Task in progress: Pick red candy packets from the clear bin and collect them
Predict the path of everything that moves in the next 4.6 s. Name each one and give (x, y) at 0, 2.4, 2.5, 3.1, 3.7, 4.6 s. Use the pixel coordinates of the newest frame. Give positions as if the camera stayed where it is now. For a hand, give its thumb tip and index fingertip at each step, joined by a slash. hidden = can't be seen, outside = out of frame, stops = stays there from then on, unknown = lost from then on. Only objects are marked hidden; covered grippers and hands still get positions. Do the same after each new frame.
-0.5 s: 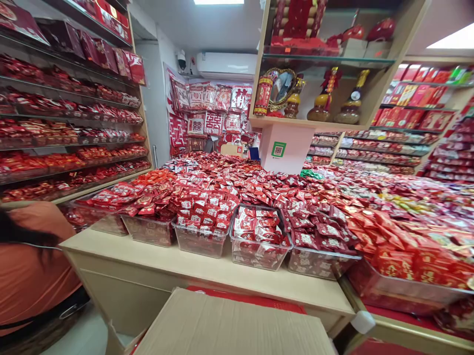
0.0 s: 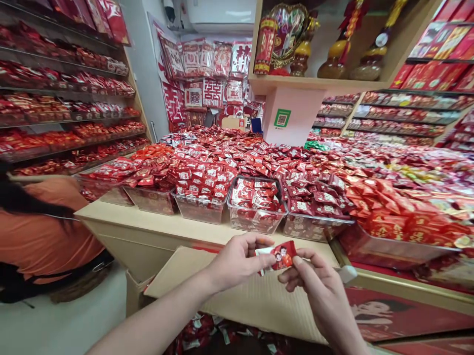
red and white candy packet: (278, 256) hidden (292, 236) (275, 184) (274, 182) (272, 180)
left hand: (275, 260)/(274, 242) (269, 184)/(272, 185) (270, 183)/(272, 185) (266, 187)/(269, 187) (268, 186)/(269, 180) (258, 183)/(258, 182)

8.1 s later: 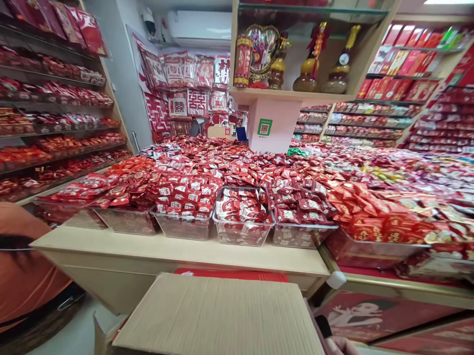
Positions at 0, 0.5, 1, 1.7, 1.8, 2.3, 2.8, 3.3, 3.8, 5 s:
red and white candy packet: hidden hidden (218, 305) (252, 257) (252, 256) (259, 249) (264, 252) (263, 249) (257, 250) (261, 197)

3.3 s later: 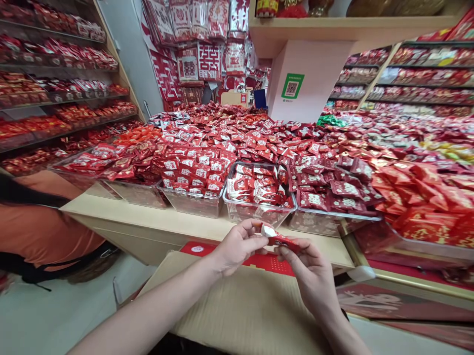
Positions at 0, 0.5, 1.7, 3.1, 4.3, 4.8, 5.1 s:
red and white candy packet: (278, 240) (271, 239) (278, 175) (279, 181) (267, 175) hidden hidden
left hand: (271, 237)/(270, 228) (273, 249)/(266, 237) (268, 183)/(279, 183) (276, 190)/(278, 183) (258, 180)/(260, 179) (253, 180)/(250, 181) (256, 179)/(260, 177)
right hand: (285, 251)/(287, 247) (287, 248)/(286, 235) (310, 247)/(306, 245) (283, 192)/(288, 197) (276, 172)/(276, 175) (267, 180)/(266, 182) (265, 177)/(266, 180)

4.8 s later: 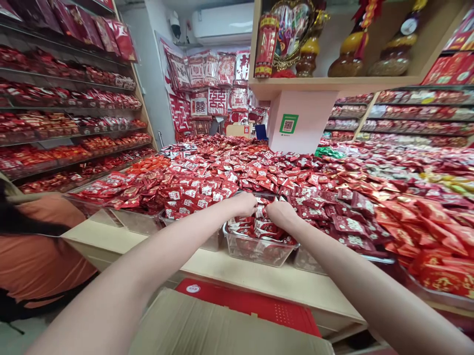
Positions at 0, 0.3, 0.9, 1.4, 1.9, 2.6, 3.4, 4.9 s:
left hand: (257, 212)/(253, 212) (259, 210)/(263, 208) (248, 209)/(247, 209) (241, 217)/(245, 215) (241, 219)/(243, 221) (261, 233)/(262, 231) (266, 232)/(262, 230) (259, 232)/(258, 230)
right hand: (270, 211)/(270, 214) (269, 209)/(269, 211) (270, 211)/(270, 212) (268, 222)/(267, 222) (267, 226)/(266, 225) (287, 237)/(284, 239) (276, 230)/(271, 226) (281, 229)/(280, 232)

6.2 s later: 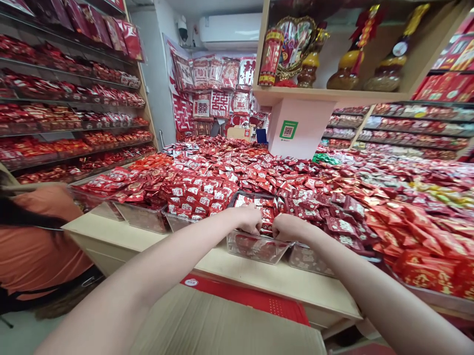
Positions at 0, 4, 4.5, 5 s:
red and white candy packet: hidden hidden (241, 275) (263, 261)
red and white candy packet: hidden hidden (217, 313) (244, 283)

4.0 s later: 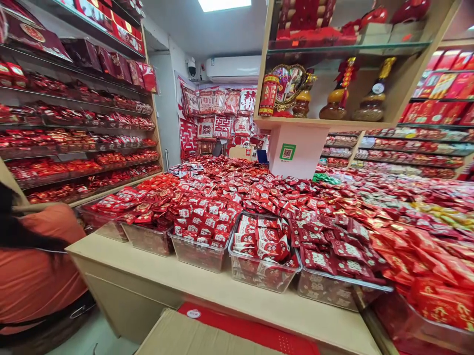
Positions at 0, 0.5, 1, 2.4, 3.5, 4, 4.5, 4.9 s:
red and white candy packet: hidden (252, 304) (272, 289) (268, 294) (256, 300) (255, 292) (257, 299) (256, 297)
red and white candy packet: hidden (229, 348) (254, 314) (244, 329) (235, 331) (240, 326) (236, 325) (238, 322)

